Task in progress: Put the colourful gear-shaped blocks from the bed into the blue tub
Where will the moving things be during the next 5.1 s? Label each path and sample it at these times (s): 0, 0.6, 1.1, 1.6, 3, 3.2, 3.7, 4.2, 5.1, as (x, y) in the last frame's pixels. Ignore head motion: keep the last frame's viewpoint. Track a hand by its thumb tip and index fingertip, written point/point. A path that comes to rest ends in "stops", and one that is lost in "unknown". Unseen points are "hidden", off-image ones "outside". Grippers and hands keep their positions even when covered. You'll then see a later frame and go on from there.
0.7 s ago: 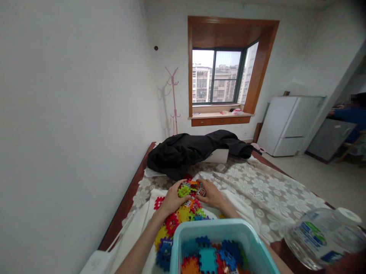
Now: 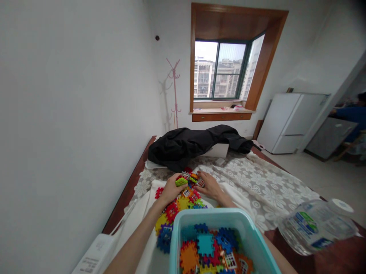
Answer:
bunch of colourful gear blocks: (188, 180) (189, 181) (189, 182) (191, 180) (192, 184) (192, 183) (195, 182) (202, 181) (207, 232)
left hand: (187, 184)/(185, 179) (185, 184)/(186, 176) (189, 188)/(188, 178) (188, 184)/(187, 175) (191, 190)/(192, 180) (191, 190)/(192, 179) (195, 187)/(197, 177) (204, 193)/(201, 177) (206, 265)/(203, 230)
right hand: (195, 186)/(194, 177) (196, 185)/(195, 174) (196, 186)/(194, 178) (198, 185)/(196, 176) (195, 186)/(195, 180) (195, 186)/(195, 179) (199, 180)/(199, 176) (204, 184)/(205, 179) (211, 255)/(209, 233)

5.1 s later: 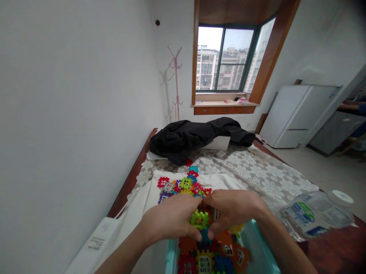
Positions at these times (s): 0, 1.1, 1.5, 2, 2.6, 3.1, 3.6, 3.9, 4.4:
bunch of colourful gear blocks: (205, 218) (211, 233) stops
left hand: (203, 246)/(201, 216) (176, 187)/(170, 179) (176, 189)/(172, 179) (181, 188)/(179, 180) (182, 194)/(179, 187) (181, 197)/(182, 186) (179, 202)/(181, 188) (175, 210)/(181, 190) (175, 197)/(181, 187)
right hand: (208, 238)/(207, 218) (195, 176)/(193, 168) (193, 177)/(191, 169) (189, 184)/(187, 173) (189, 189)/(186, 179) (188, 191)/(186, 183) (191, 190)/(188, 181) (190, 194)/(187, 185) unknown

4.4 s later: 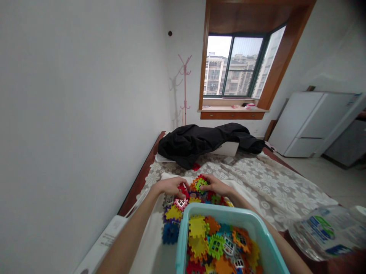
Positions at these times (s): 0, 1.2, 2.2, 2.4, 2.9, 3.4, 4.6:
bunch of red and green gear blocks: (193, 189) (221, 238) (218, 254) stops
bunch of purple, yellow and orange gear blocks: hidden (193, 199) (193, 199) (193, 199) (191, 199) (192, 200) (195, 188)
left hand: (184, 200)/(189, 191) (186, 187)/(188, 179) (182, 205)/(181, 191) (177, 215)/(177, 198) (179, 221)/(184, 200) (182, 218)/(187, 203) (184, 192)/(187, 186)

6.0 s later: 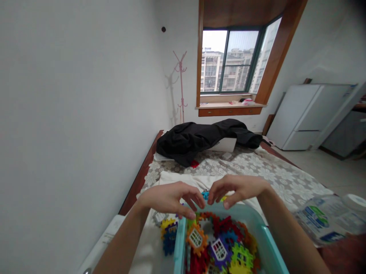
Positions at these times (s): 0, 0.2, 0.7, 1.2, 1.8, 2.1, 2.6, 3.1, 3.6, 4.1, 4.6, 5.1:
bunch of blue, red and yellow gear blocks: hidden hidden (191, 199) (192, 202) (199, 194) (203, 191) (207, 192) (205, 190) (206, 192) stops
red gear block: (194, 164) (194, 164) (194, 164) (194, 164) (194, 164) (194, 164) (194, 164) (194, 164) (195, 164) (207, 168) (221, 193) (221, 192)
left hand: (199, 219)/(205, 208) (185, 193)/(185, 188) (182, 206)/(184, 193) (165, 255)/(169, 220) (178, 212)/(185, 194) (193, 198)/(193, 181) (204, 197)/(200, 180) (204, 195)/(203, 184) (200, 190)/(199, 181) (199, 190)/(199, 184) (198, 188)/(194, 187) (200, 193)/(197, 189)
right hand: (224, 208)/(210, 202) (215, 184)/(213, 179) (212, 199)/(204, 189) (219, 203)/(215, 198) (215, 199)/(212, 197) (214, 199)/(211, 190) (217, 199)/(216, 191) (213, 198)/(210, 187) (197, 169)/(196, 161) (210, 175)/(206, 166) (225, 199)/(217, 186) (218, 195)/(217, 194)

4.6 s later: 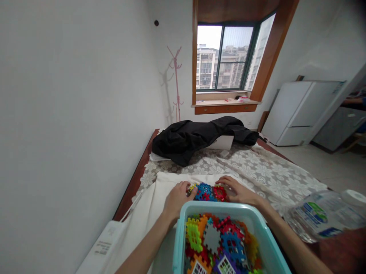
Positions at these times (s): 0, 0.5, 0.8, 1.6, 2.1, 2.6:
left hand: (196, 189)/(192, 188) (199, 194)/(195, 190) (201, 196)/(198, 189) (199, 195)/(196, 185) (198, 195)/(197, 189) (196, 201)/(197, 191)
right hand: (225, 199)/(216, 185) (217, 195)/(216, 194) (217, 202)/(217, 194) (217, 194)/(221, 188) (219, 202)/(220, 197) (229, 206)/(224, 199)

